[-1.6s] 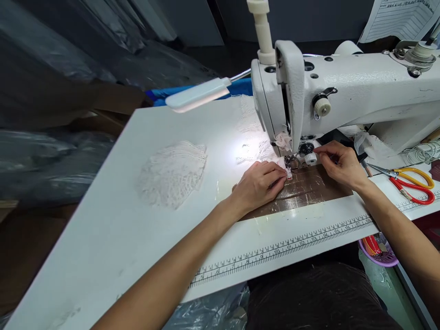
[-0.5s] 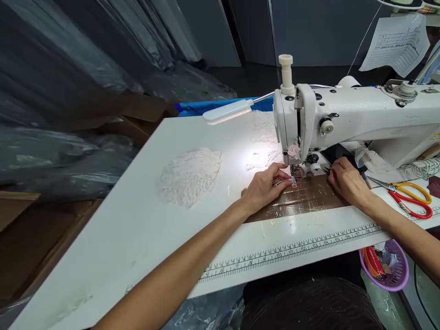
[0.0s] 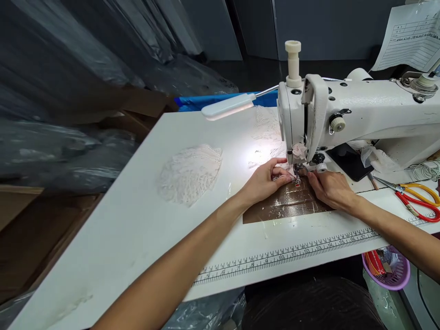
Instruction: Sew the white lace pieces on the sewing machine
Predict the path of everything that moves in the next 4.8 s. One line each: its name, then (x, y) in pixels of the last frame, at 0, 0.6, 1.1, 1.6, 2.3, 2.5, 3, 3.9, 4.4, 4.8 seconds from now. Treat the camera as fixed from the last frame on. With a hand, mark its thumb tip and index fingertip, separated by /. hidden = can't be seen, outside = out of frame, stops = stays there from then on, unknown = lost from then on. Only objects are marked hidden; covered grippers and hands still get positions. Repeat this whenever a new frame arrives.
white lace piece: (278, 158) (276, 156) (277, 155) (277, 154) (277, 153) (278, 153) (277, 154) (277, 178) (279, 183) (280, 182)
blue thread snips: (307, 171) (292, 171) (291, 171) (295, 170) (294, 173) (295, 173) (290, 173) (324, 180) (345, 184) (345, 184)
left hand: (292, 177)/(289, 165) (288, 173)/(281, 155) (287, 173)/(281, 155) (290, 175)/(285, 159) (288, 174)/(285, 161) (289, 173)/(285, 161) (290, 175)/(285, 161) (277, 168)/(280, 165) (289, 169)/(290, 171) (289, 191)/(292, 186)
right hand: (306, 174)/(311, 183) (293, 173)/(298, 172) (291, 174)/(295, 168) (294, 171)/(299, 175) (295, 173)/(300, 174) (293, 171)/(299, 174) (288, 175)/(297, 172) (317, 182)/(316, 178) (304, 190)/(295, 184) (303, 189)/(294, 182)

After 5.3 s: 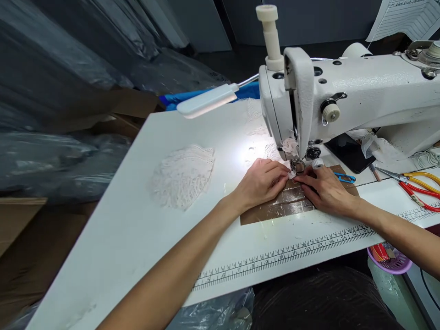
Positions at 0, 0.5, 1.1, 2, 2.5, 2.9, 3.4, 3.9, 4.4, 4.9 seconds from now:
blue thread snips: (345, 178) (345, 178) (345, 178) (335, 174) (331, 172) (332, 177) (350, 180) stops
left hand: (289, 176)/(289, 179) (290, 178)/(292, 182) (284, 172)/(287, 174) (289, 178)/(290, 180) (291, 181)/(290, 180) (288, 181)/(289, 182) (288, 179)/(290, 181) (288, 177)/(289, 181) (289, 183)/(291, 182) (289, 187)/(291, 183)
right hand: (302, 186)/(292, 179) (304, 185)/(292, 181) (304, 184)/(293, 179) (319, 168)/(308, 171) (324, 175)/(318, 170) (328, 180)/(319, 174) (306, 179)/(296, 177) (307, 180)/(296, 176) (303, 185)/(290, 180) (301, 185)/(291, 179)

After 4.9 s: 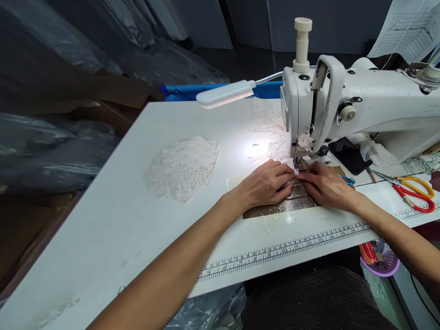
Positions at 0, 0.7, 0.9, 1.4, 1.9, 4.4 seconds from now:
white lace piece: (283, 167) (283, 179) (283, 180) (284, 182) (282, 182) (267, 185)
left hand: (293, 183)/(294, 180) (291, 184)/(293, 179) (290, 184)/(294, 178) (289, 184)/(295, 173) (290, 184)/(294, 170) (269, 163)/(268, 166)
right hand: (304, 182)/(294, 176) (304, 183)/(295, 177) (303, 183)/(295, 176) (304, 179)/(296, 173) (311, 157)/(317, 172) unknown

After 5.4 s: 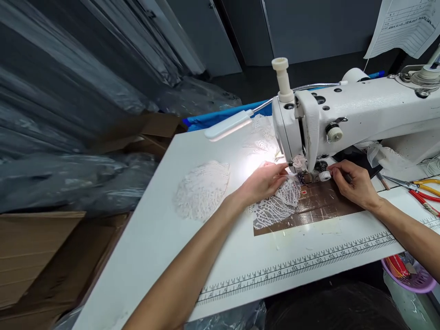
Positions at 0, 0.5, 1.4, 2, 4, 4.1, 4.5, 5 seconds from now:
white lace piece: (276, 202) (279, 206) (278, 209) (276, 209) (285, 171) (286, 170) (282, 168) (282, 168)
left hand: (286, 177)/(290, 174) (296, 186)/(295, 172) (298, 185)/(293, 174) (291, 189)/(291, 171) (274, 166)/(277, 164) (278, 162)/(285, 158) (264, 174)/(269, 171) (163, 181)/(179, 181)
right hand: (333, 169)/(326, 173) (335, 171)/(328, 175) (338, 179)/(338, 180) (335, 184)/(340, 194) (329, 174)/(334, 187) (329, 175)/(334, 187) (333, 180)/(328, 167) (330, 189)/(324, 182)

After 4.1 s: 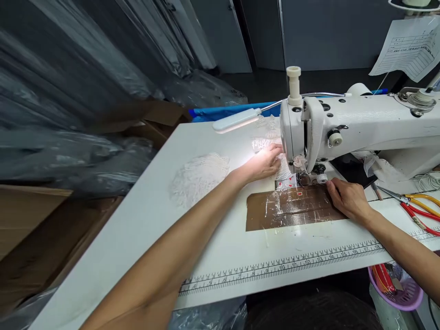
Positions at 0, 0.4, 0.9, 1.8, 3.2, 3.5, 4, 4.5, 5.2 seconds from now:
white lace piece: (198, 178) (198, 178) (195, 184) (256, 217) (289, 239) (279, 230) (289, 207) stops
blue thread snips: hidden (329, 185) hidden hidden (339, 189) stops
left hand: (278, 162)/(285, 160) (263, 172)/(268, 170) (164, 168)/(179, 170) (238, 190)/(240, 198) (285, 226)/(291, 220) (266, 193)/(269, 189) (291, 195)/(293, 191) (289, 196)/(294, 193) (294, 206)/(298, 208)
right hand: (326, 180)/(329, 193) (329, 186)/(326, 173) (325, 194)/(320, 187) (325, 192)/(320, 185) (284, 246)/(289, 248) (294, 229)/(303, 237) (301, 189)/(307, 198) (306, 200)/(302, 197) (307, 197)/(299, 197)

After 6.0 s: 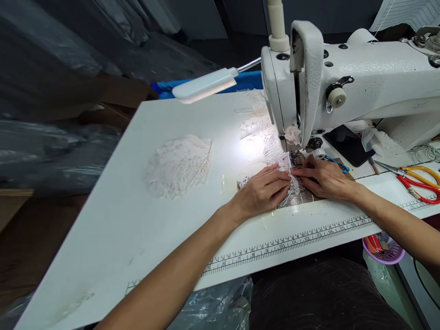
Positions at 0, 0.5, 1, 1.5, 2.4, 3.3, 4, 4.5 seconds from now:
white lace piece: (285, 187) (285, 187) (283, 188) (285, 189) (284, 184) (283, 182) (284, 180) (283, 174)
left hand: (288, 184)/(291, 187) (289, 185)/(292, 187) (282, 180)/(285, 181) (286, 182)/(290, 176) (286, 175)/(291, 170) stops
right hand: (300, 178)/(289, 172) (309, 176)/(293, 172) (306, 187)/(290, 187) (304, 187)/(292, 188) (300, 184)/(290, 180) stops

